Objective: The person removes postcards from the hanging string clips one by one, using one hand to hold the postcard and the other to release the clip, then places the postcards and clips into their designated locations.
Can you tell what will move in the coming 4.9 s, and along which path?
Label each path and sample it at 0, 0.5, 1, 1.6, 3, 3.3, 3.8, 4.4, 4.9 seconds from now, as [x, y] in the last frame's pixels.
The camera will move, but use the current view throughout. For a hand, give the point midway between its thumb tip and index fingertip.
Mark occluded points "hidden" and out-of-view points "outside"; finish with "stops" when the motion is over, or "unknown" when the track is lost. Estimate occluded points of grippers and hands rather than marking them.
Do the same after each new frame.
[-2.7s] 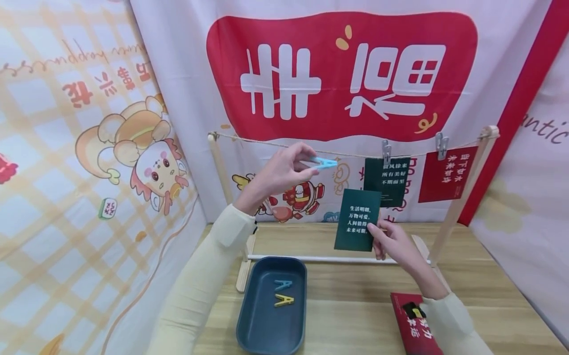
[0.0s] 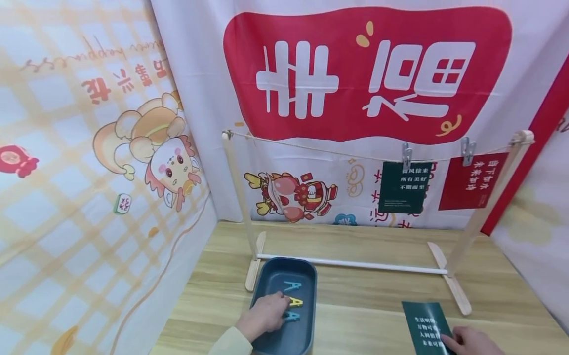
dark green postcard: [428, 329] [426, 331] [442, 352] stops
left hand: [282, 313] [287, 298] [296, 264] [318, 231] [404, 145] [407, 155] [413, 152] [413, 150] [415, 147]
right hand: [439, 340] [430, 325] [434, 270] [429, 225] [412, 192] stops

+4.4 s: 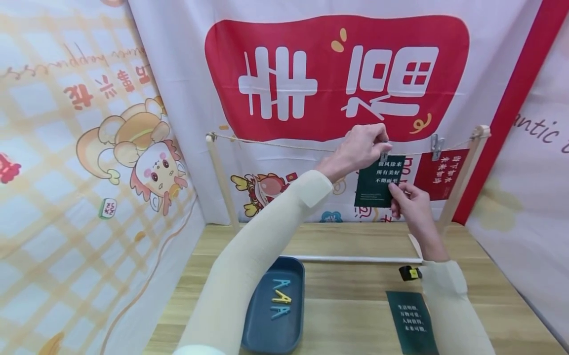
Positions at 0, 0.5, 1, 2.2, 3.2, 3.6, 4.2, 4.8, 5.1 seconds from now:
dark green postcard: [379, 181] [380, 182] [376, 187] [392, 226] [404, 288] [409, 307] [409, 316] stops
gray clothespin: [384, 153] [387, 148] [381, 132] [336, 186] [291, 244] [284, 284] [280, 321] stops
left hand: [385, 147] [386, 143] [383, 134] [326, 193] [285, 249] [277, 288] [274, 323] [272, 325] [277, 319]
right hand: [386, 188] [387, 189] [384, 196] [399, 238] [410, 298] [417, 316] [417, 322] [412, 320] [410, 319]

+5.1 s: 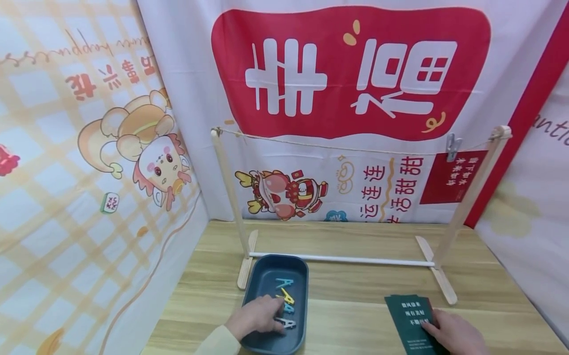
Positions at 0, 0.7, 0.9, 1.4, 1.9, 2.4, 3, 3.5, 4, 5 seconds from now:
dark green postcard: [414, 323] [424, 344] stops
gray clothespin: [452, 147] [452, 147] [452, 147] [452, 147] [452, 147] [452, 147] [452, 140] [452, 135] [454, 143] [461, 133]
left hand: [280, 320] [298, 255] [309, 242] [350, 205] [393, 176] [433, 147] [459, 140] [458, 135] [455, 138] [460, 121]
right hand: [417, 324] [436, 267] [443, 245] [465, 201] [467, 184] [465, 181] [465, 178] [473, 178] [474, 181] [473, 184]

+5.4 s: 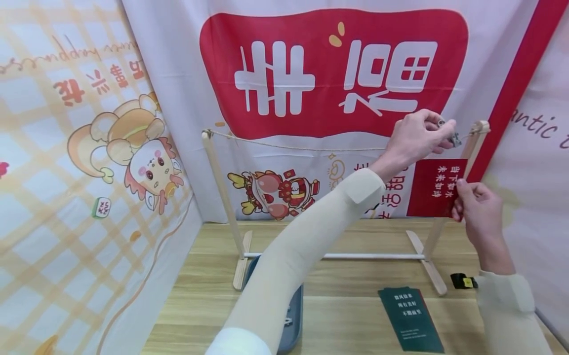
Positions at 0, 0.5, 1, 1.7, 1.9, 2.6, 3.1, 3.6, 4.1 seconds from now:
red postcard: [436, 187] [432, 206] [427, 225] [416, 258] [415, 271] [412, 309] [418, 319] stops
gray clothespin: [449, 133] [445, 146] [420, 180] [347, 210] [329, 231] [291, 283] [287, 318] [283, 335] [283, 335]
left hand: [446, 127] [433, 147] [404, 179] [335, 214] [317, 233] [284, 284] [283, 320] [280, 333] [274, 332]
right hand: [453, 188] [448, 207] [442, 229] [431, 258] [427, 268] [424, 303] [424, 310] stops

